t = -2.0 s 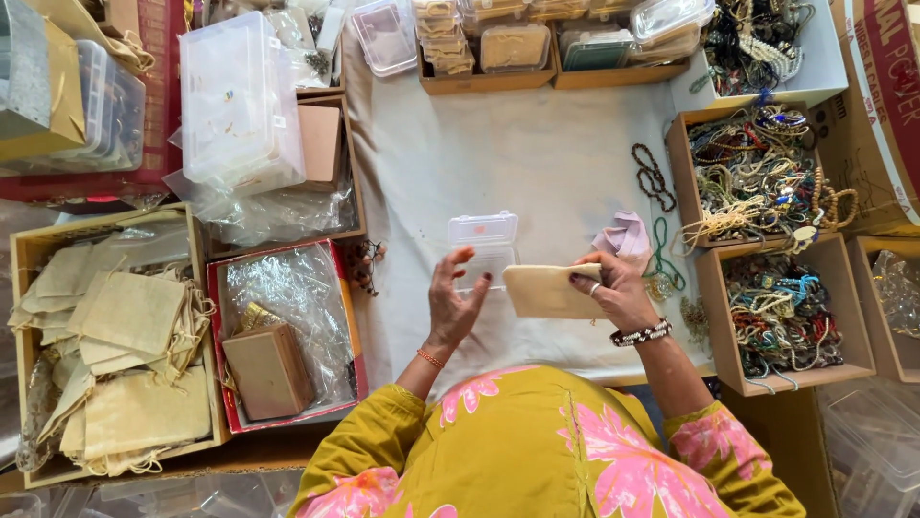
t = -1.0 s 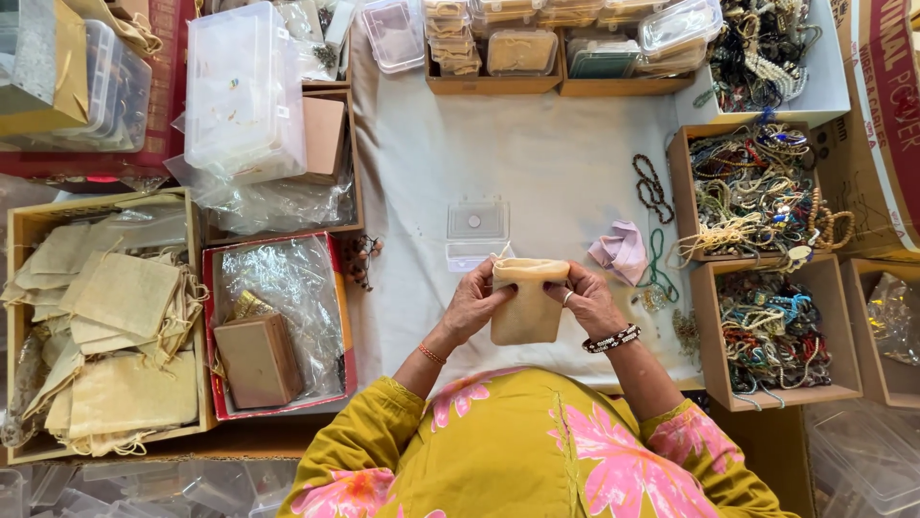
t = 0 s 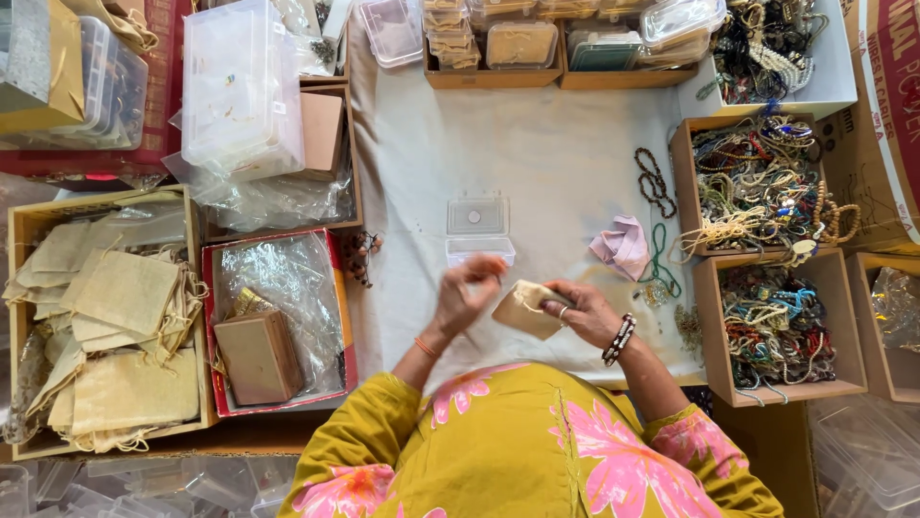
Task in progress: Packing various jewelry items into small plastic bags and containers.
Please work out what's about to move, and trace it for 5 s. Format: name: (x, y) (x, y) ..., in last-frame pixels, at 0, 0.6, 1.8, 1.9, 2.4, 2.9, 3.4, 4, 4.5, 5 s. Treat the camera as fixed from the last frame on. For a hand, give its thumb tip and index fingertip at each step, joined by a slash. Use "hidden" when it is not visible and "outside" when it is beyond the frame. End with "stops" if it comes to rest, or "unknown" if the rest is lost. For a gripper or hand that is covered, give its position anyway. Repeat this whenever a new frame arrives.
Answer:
beige drawstring pouch: (530, 309) (511, 257) (501, 272) (499, 272) (503, 270) stops
small clear plastic box with red sticker: (479, 233) (479, 242) (498, 251) stops
left hand: (493, 279)/(500, 270) (472, 272)/(464, 247) (489, 292)/(481, 274) (487, 292)/(480, 275) (487, 290)/(482, 269) (489, 291)/(483, 269) (490, 291)/(484, 269) (488, 292)/(496, 253) (487, 286)/(498, 264) (488, 288)/(496, 267)
right hand: (545, 307)/(534, 298) (537, 261)/(535, 248) (512, 286)/(536, 258) (516, 285)/(541, 257) (521, 279)/(543, 264) (529, 296)/(534, 291) (525, 293)/(539, 293) (520, 288)/(532, 252) (524, 283)/(527, 264) (523, 283)/(523, 262)

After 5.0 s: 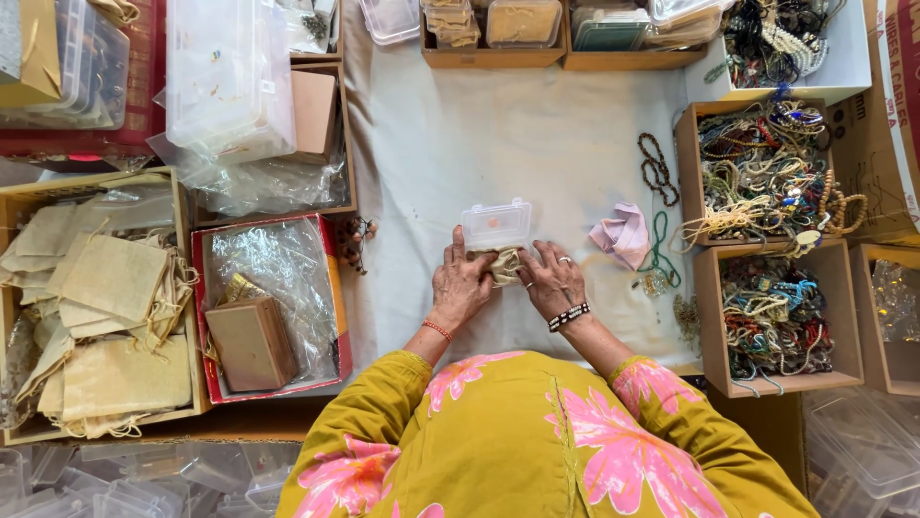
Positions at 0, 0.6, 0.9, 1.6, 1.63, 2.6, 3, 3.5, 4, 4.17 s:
small clear plastic box with red sticker: (497, 242) (496, 245) (502, 262) (508, 267) stops
left hand: (486, 277)/(494, 256) (478, 261)/(455, 215) (480, 279)/(486, 257) (481, 294)/(491, 271) (481, 294)/(491, 271) stops
right hand: (521, 272)/(522, 251) (514, 262)/(529, 247) (522, 269)/(540, 258) (531, 294)/(538, 273) (530, 295)/(537, 274) (550, 291)/(547, 275) (536, 299)/(536, 278) (532, 298)/(534, 281) (547, 291)/(529, 264) (549, 294)/(528, 264)

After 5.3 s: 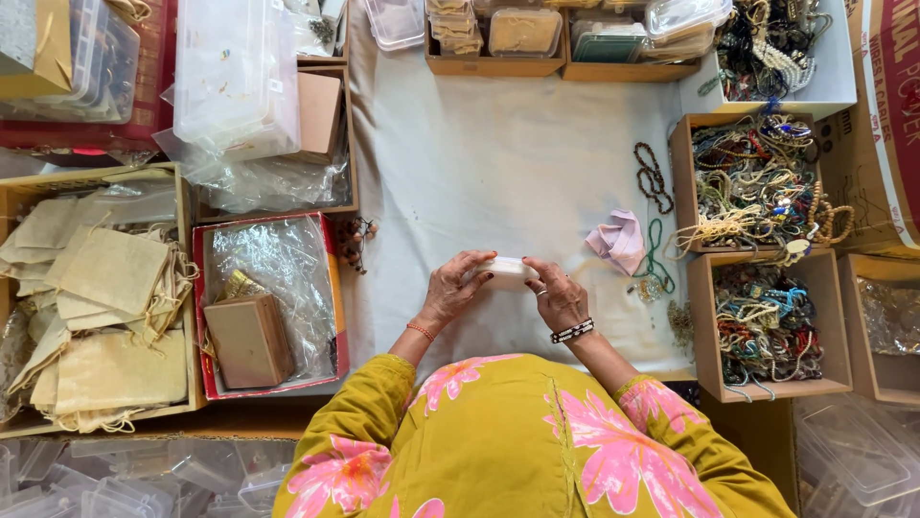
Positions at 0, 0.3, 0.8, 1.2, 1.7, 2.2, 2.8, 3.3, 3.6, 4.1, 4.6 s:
small clear plastic box with red sticker: (506, 272) (505, 270) (511, 284) (529, 258) (631, 72) outside stops
pale pink wiping cloth: (617, 240) (617, 240) (617, 240) (617, 240) (617, 240) (617, 240) (599, 237) (604, 257) (596, 258) (582, 266) (738, 270)
left hand: (491, 276)/(493, 253) (491, 276)/(492, 253) (488, 297)/(491, 275) (504, 280)/(510, 252) (479, 233)/(474, 213) (479, 225)/(476, 209) (478, 229)/(476, 213) (482, 235)/(480, 218) (480, 235)/(479, 219) (475, 245)/(475, 229) (469, 254)/(464, 231)
right hand: (531, 282)/(527, 260) (530, 282)/(525, 261) (548, 275)/(531, 288) (559, 261)/(551, 255) (658, 100)/(660, 82) (683, 2)/outside (606, 186)/(615, 173) (614, 271)/(616, 245) (621, 272)/(614, 247) (621, 280)/(611, 262) (782, 265)/(781, 270)

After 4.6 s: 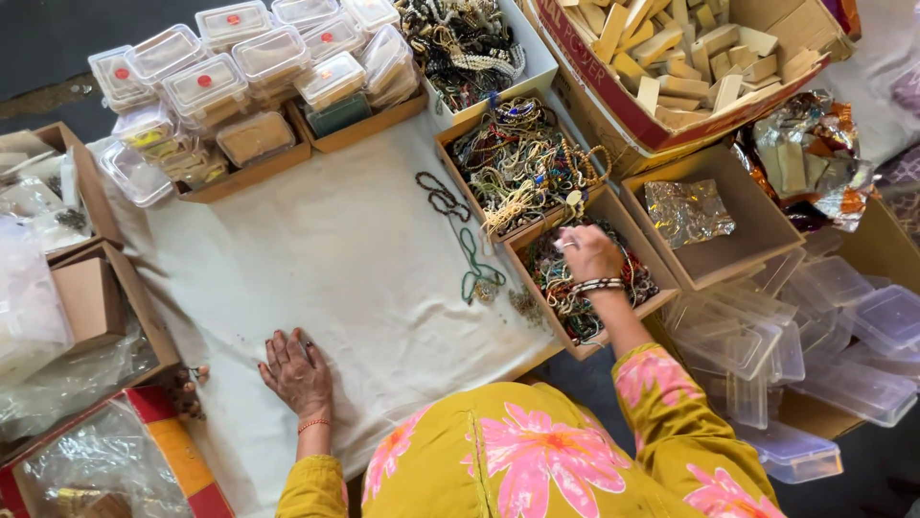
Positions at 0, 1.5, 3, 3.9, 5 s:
pale pink wiping cloth: (565, 240) (639, 231) (585, 269) (597, 274) (567, 267)
right hand: (565, 233)/(569, 236) (633, 225)/(634, 216) (577, 265)/(586, 262) (600, 271)/(594, 266) (572, 266)/(567, 259)

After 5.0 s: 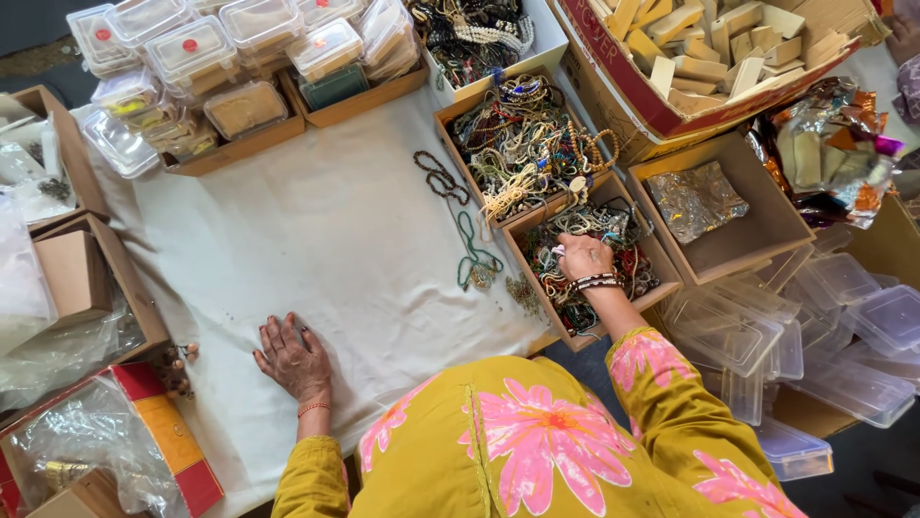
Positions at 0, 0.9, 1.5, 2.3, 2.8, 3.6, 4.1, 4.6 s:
pale pink wiping cloth: (561, 252) (744, 204) (665, 216) (418, 304) (415, 318) stops
olive green bead necklace: hidden (672, 220) (606, 229) (331, 211) (331, 211) (320, 241) (322, 268) (296, 205)
left hand: (305, 332)/(289, 315) (302, 333)/(286, 317) (300, 333)/(283, 315) (299, 333)/(281, 316) (373, 269)/(369, 239) (310, 264)/(308, 265) (310, 243)/(310, 245) (297, 166)/(307, 152)
right hand: (566, 252)/(561, 244) (762, 153)/(752, 151) (655, 182)/(653, 181) (405, 314)/(407, 298) (421, 332)/(408, 304) stops

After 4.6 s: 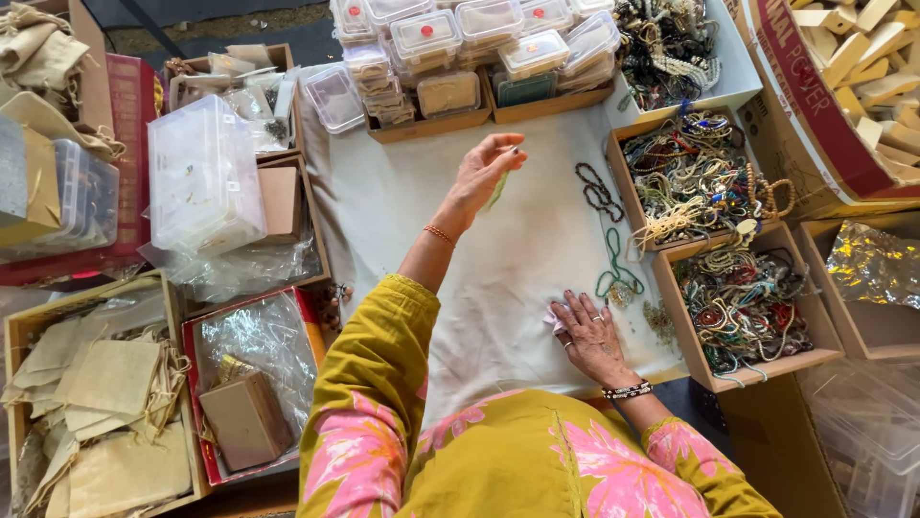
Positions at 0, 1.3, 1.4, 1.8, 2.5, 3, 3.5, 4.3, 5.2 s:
pale pink wiping cloth: (555, 319) (564, 299) (530, 278) (469, 264) (479, 268) (452, 284) (549, 218) (487, 245) (454, 284)
olive green bead necklace: (497, 187) (497, 249) (495, 249) (502, 234) (512, 239) (510, 250) (497, 259) (489, 264) (506, 254)
left hand: (513, 153)/(519, 143) (470, 297)/(464, 282) (466, 295)/(459, 282) (451, 293)/(447, 290) stops
right hand: (559, 335)/(553, 305) (572, 308)/(563, 292) (539, 286)/(532, 269) (486, 269)/(464, 256) (503, 273)/(478, 253) (469, 293)/(451, 282) (564, 231)/(552, 212) (512, 256)/(502, 240) (477, 300)/(452, 281)

